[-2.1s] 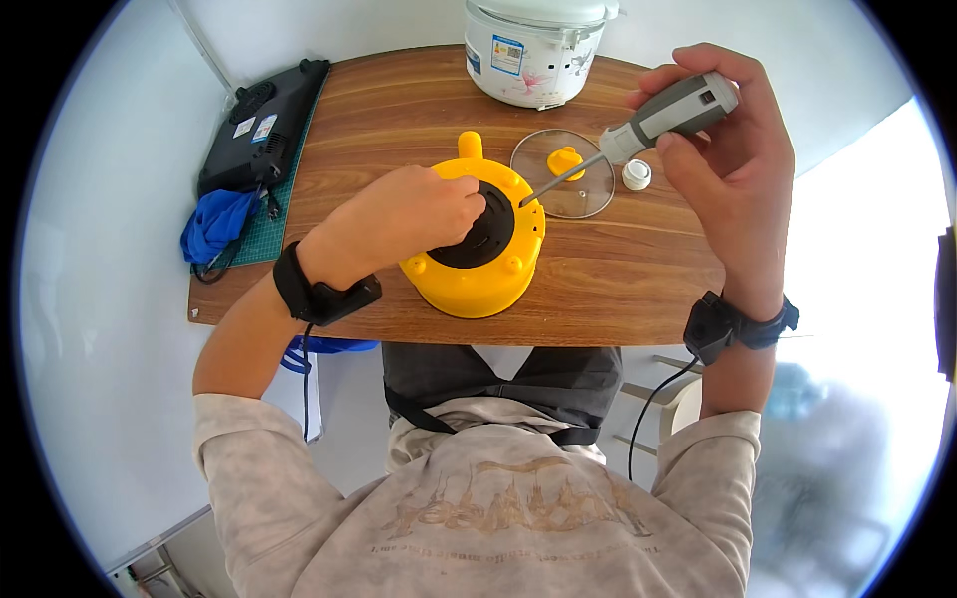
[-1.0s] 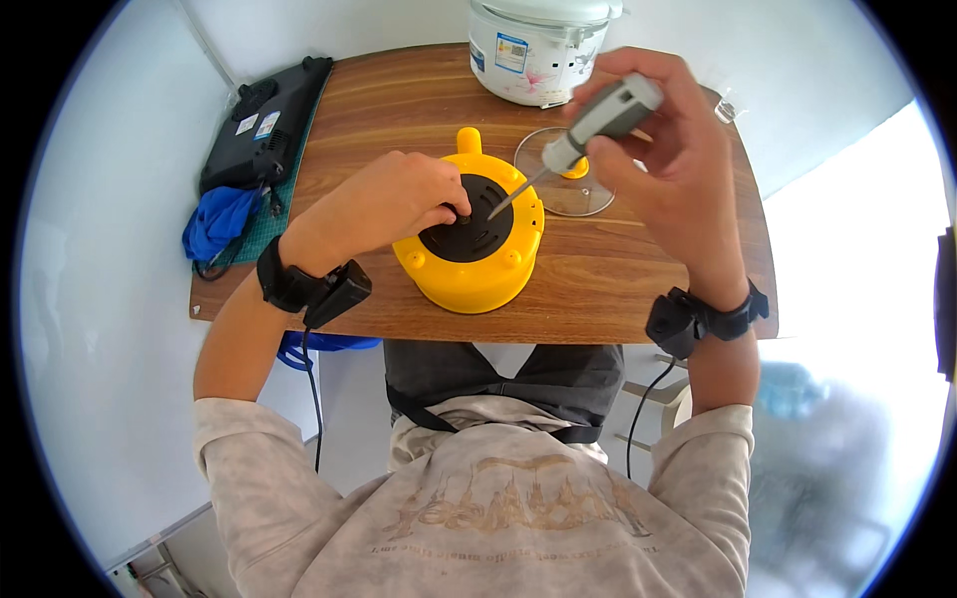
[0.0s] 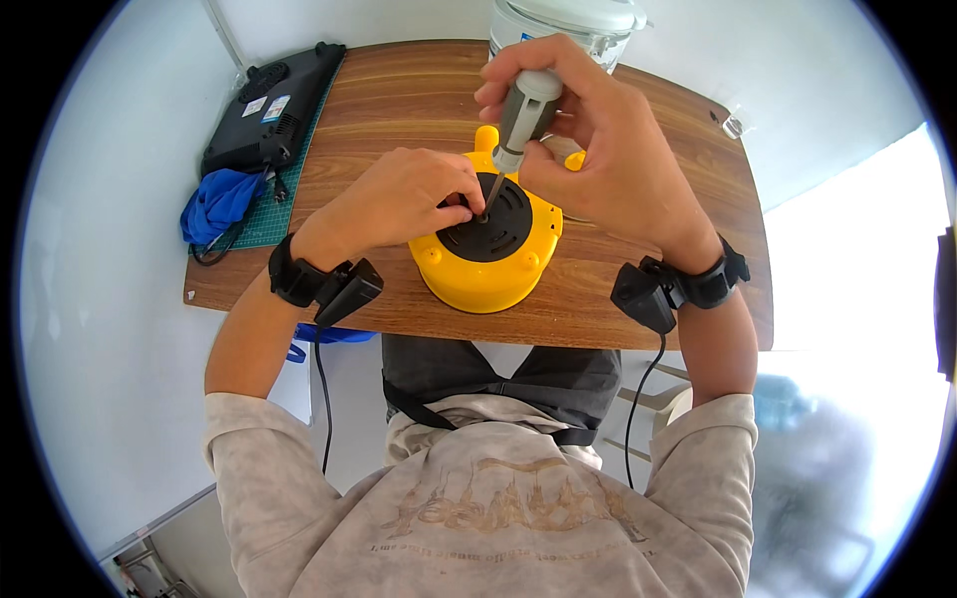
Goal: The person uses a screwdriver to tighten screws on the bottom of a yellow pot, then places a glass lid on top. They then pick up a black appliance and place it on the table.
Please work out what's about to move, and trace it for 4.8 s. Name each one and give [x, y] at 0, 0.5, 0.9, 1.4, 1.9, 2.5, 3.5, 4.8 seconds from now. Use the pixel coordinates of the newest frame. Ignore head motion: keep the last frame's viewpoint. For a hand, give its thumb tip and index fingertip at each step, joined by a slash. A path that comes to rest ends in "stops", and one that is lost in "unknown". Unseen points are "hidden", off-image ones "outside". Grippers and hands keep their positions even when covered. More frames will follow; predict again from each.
grey-handled screwdriver: [519, 129] [517, 123] [514, 127] [496, 142] [481, 128] [488, 124] [465, 132] [469, 121]
right hand: [521, 146]/[497, 83] [535, 138]/[490, 74] [532, 140]/[482, 76] [496, 157]/[447, 106] [482, 137]/[447, 73] [490, 129]/[452, 67] [466, 138]/[444, 65] [463, 154]/[456, 63]

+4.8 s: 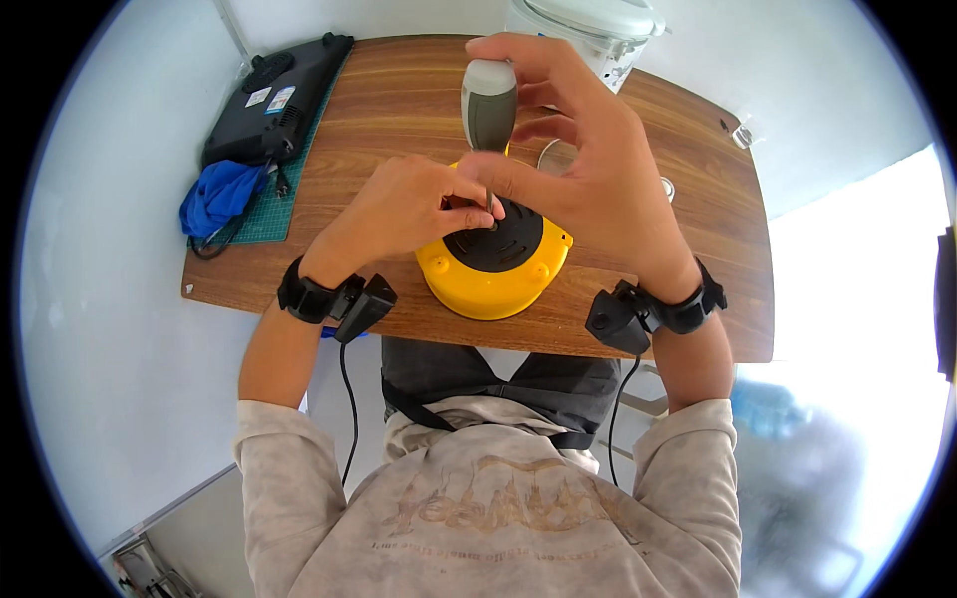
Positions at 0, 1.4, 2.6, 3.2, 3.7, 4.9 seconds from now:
grey-handled screwdriver: [489, 129] [520, 151] [537, 146] [519, 139] [537, 145] [539, 158]
right hand: [481, 162]/[478, 66] [494, 200]/[520, 173] [491, 193]/[531, 189] [499, 201]/[518, 193] [482, 188]/[535, 187] [487, 199]/[513, 190]

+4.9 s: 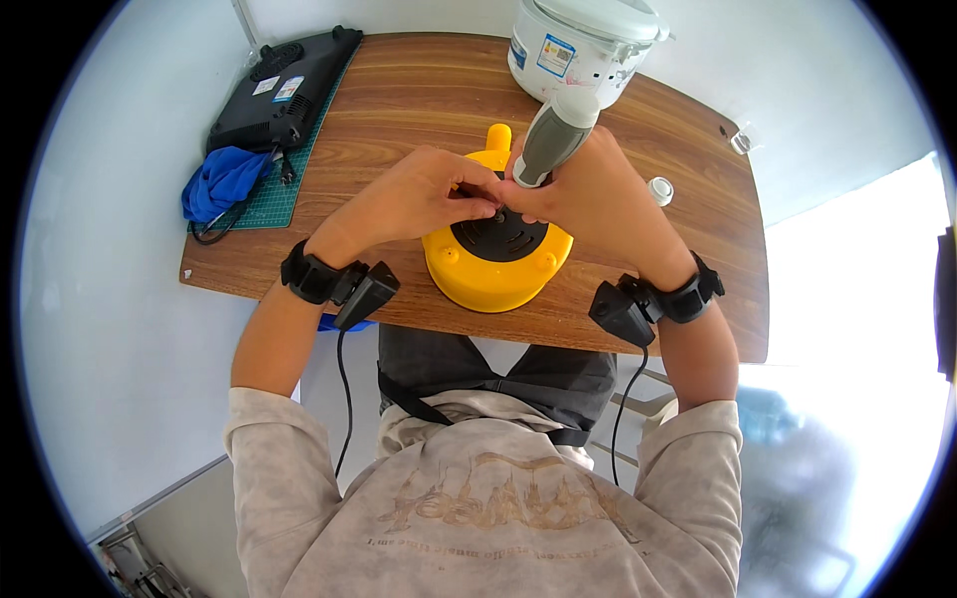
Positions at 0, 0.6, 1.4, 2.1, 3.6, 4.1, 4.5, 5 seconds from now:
grey-handled screwdriver: [546, 149] [585, 143] [620, 152] [621, 157] [608, 158] [558, 145] [553, 149] [495, 156]
left hand: [485, 212]/[495, 198] [486, 213]/[493, 206] [480, 215]/[466, 207] [479, 218]/[470, 208] [480, 202]/[482, 191] [469, 205]/[492, 189] [468, 207]/[484, 191] [473, 199]/[473, 185]
right hand: [495, 187]/[519, 180] [524, 176]/[549, 172] [554, 180]/[574, 170] [554, 183]/[574, 177] [546, 183]/[561, 174] [500, 175]/[521, 169] [494, 182]/[517, 168] [471, 216]/[502, 181]

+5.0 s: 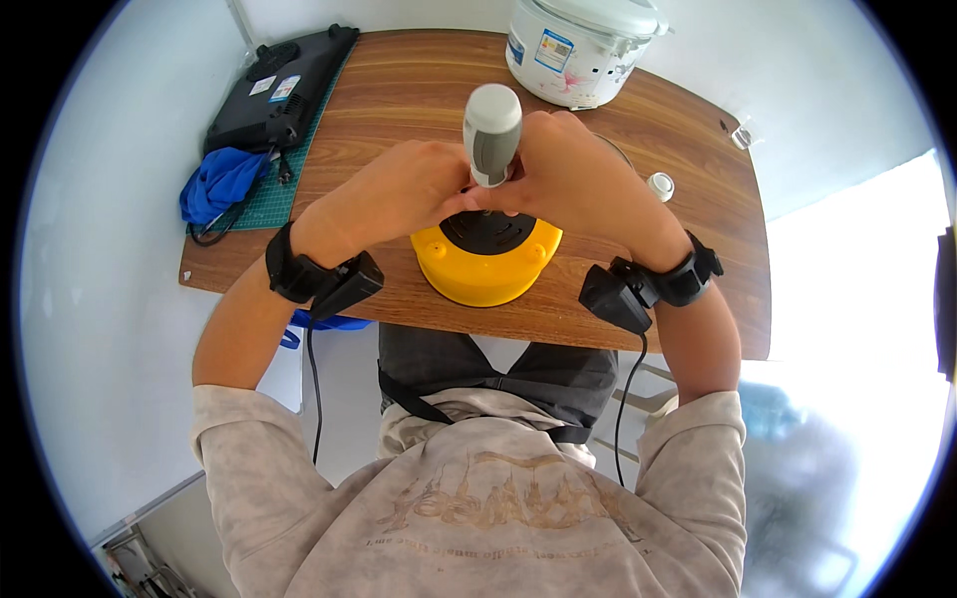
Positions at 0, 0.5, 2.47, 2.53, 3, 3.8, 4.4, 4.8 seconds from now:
yellow electric pot: [486, 232] [487, 228] [486, 220] [485, 220] [519, 227] [542, 218] [500, 213] [455, 178]
grey-handled screwdriver: [492, 152] [500, 126] [553, 167] [558, 166] [600, 181] [638, 196] [599, 213] [564, 224]
small metal screw: [487, 209] [487, 208] [487, 208] [486, 208] [522, 216] [577, 208] hidden hidden
left hand: [471, 196]/[470, 181] [476, 204]/[469, 189] [404, 212]/[408, 226] [403, 213]/[407, 229] [408, 225]/[417, 229] [457, 217]/[486, 217] [452, 216]/[461, 185] [443, 215]/[430, 201]
right hand: [468, 213]/[499, 178] [475, 180]/[495, 165] [532, 191]/[558, 181] [524, 201]/[556, 191] [572, 192]/[570, 190] [629, 201]/[611, 203] [591, 220]/[584, 231] [571, 247]/[576, 222]

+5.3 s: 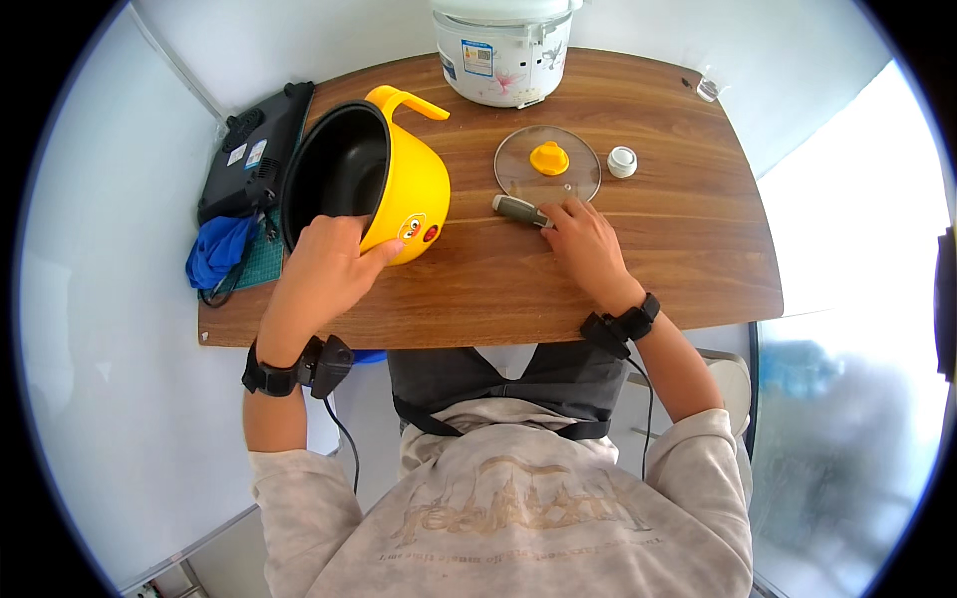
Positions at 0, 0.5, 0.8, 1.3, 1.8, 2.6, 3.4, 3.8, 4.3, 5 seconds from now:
yellow electric pot: [366, 182] [354, 190] [302, 210] [378, 242] [451, 247] [450, 239] [441, 247] [436, 249] [445, 256] [458, 264]
left hand: [396, 248]/[368, 244] [347, 223]/[333, 226] [243, 232]/[252, 211] [279, 274]/[302, 247] [356, 254]/[391, 238] [368, 246]/[386, 235] [375, 270]/[384, 252] [371, 262]/[365, 223] [403, 318]/[387, 239] [416, 347]/[429, 296]
right hand: [547, 233]/[545, 211] [551, 233]/[547, 211] [552, 234]/[545, 207] [508, 231]/[512, 184] [507, 200]/[497, 206] [490, 195]/[498, 217] [473, 199]/[491, 217] [476, 217]/[496, 214] [507, 224]/[513, 213] [511, 245]/[516, 205]

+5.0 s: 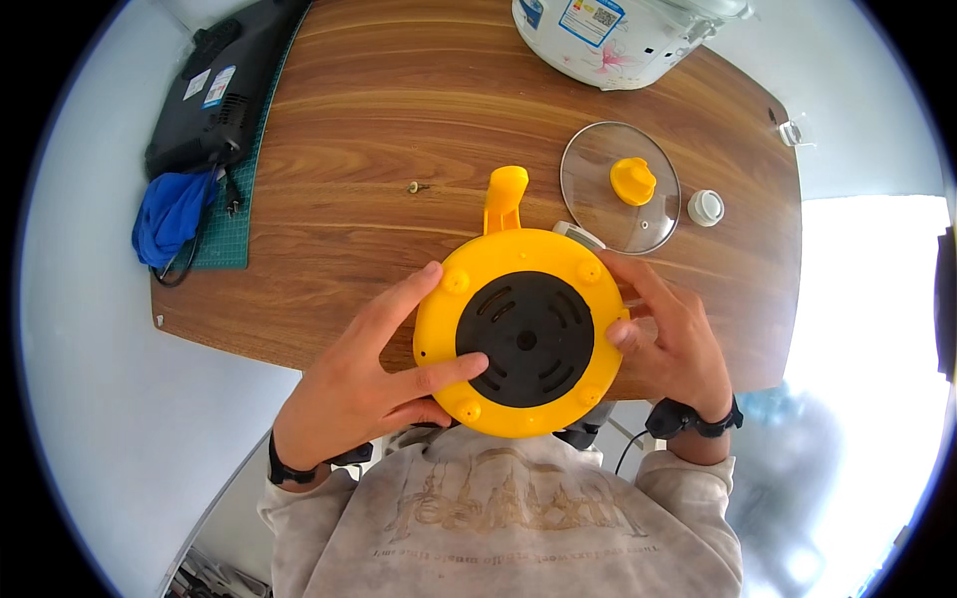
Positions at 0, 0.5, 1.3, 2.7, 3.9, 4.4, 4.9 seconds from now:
yellow electric pot: [519, 332] [517, 340] [517, 342] [527, 337] [541, 343] stops
grey-handled screwdriver: [589, 241] [589, 241] [589, 241] [699, 266] [746, 270] [715, 204] [686, 202]
left hand: [450, 418]/[478, 372] [460, 408]/[431, 295] [448, 407]/[454, 316] [496, 449]/[502, 364] [504, 404]/[532, 295] stops
right hand: [597, 335]/[600, 254] [573, 379]/[595, 263] [574, 377]/[597, 279] [695, 290]/[700, 254] [652, 282]/[719, 273] [670, 203]/[677, 216] [677, 184]/[654, 189]

